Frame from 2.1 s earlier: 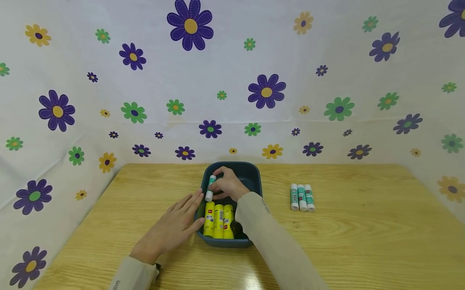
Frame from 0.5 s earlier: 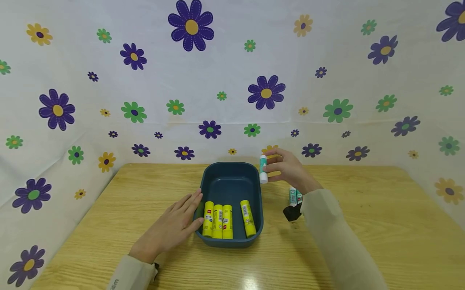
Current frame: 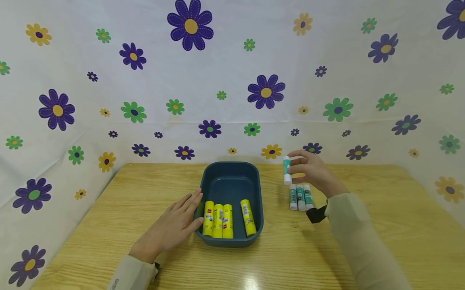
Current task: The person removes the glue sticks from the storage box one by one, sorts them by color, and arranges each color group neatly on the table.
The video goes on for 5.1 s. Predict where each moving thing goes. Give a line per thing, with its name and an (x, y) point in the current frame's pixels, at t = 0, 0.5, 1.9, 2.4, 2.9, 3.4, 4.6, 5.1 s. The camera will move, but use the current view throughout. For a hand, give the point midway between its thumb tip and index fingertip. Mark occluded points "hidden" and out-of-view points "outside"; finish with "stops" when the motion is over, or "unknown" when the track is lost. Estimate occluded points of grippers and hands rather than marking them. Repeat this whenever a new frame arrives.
green and white glue stick: (288, 171) (308, 176) (319, 196) (318, 197) stops
right hand: (287, 162) (307, 166) (316, 187) (315, 188) (317, 179) (292, 165) (238, 187) (230, 199)

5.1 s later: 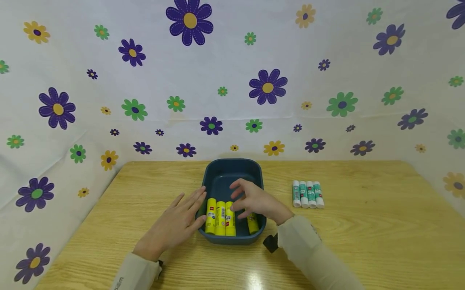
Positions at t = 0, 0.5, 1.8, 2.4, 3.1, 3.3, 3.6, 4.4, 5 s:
yellow glue stick: (230, 219) (230, 219) (228, 211) (237, 199) (261, 193) (268, 195) (276, 199) (294, 212) (299, 223)
right hand: (232, 196) (229, 202) (227, 201) (236, 186) (260, 179) (266, 181) (274, 184) (291, 197) (294, 208)

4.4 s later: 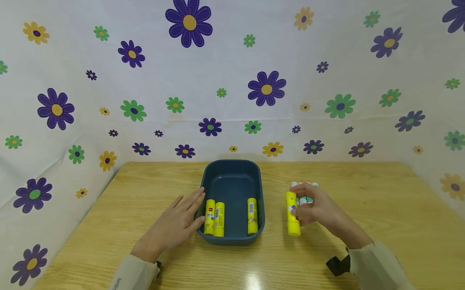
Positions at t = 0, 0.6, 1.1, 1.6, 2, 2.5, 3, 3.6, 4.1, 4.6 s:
yellow glue stick: (293, 213) (297, 224) (303, 228) stops
right hand: (289, 198) (293, 209) (296, 215) (295, 216) (296, 216) (299, 212) (284, 183) (251, 183) (234, 195) (224, 203)

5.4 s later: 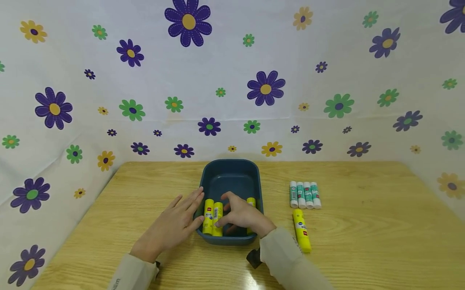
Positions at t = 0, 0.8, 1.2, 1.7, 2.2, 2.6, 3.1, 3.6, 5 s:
yellow glue stick: (218, 219) (215, 217) (217, 214) (223, 205) (232, 199) (242, 195) (259, 193) (275, 194) (309, 211)
right hand: (219, 210) (214, 208) (216, 202) (223, 191) (231, 185) (241, 181) (258, 179) (273, 180) (305, 197)

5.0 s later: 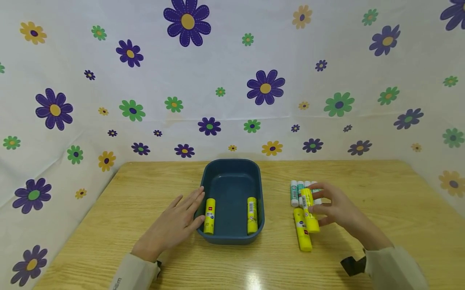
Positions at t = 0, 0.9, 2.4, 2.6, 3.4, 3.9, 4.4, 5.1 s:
yellow glue stick: (310, 210) (320, 224) (314, 229) (313, 229) (315, 225) stops
right hand: (306, 196) (315, 208) (309, 213) (310, 212) (296, 185) (260, 179) (233, 190) (216, 203)

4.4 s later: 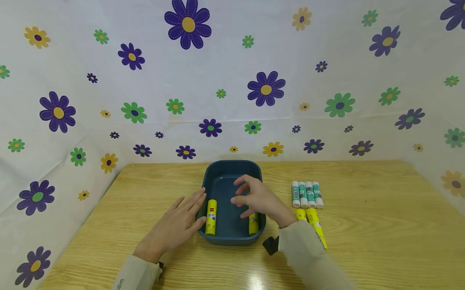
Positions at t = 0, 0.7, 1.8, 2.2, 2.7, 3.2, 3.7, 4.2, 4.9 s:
yellow glue stick: (211, 217) (211, 217) (214, 217) (224, 209) (239, 199) (256, 195) (276, 194) (298, 197) (331, 208)
right hand: (235, 191) (218, 204) (213, 208) (222, 200) (238, 189) (254, 184) (272, 182) (293, 184) (324, 194)

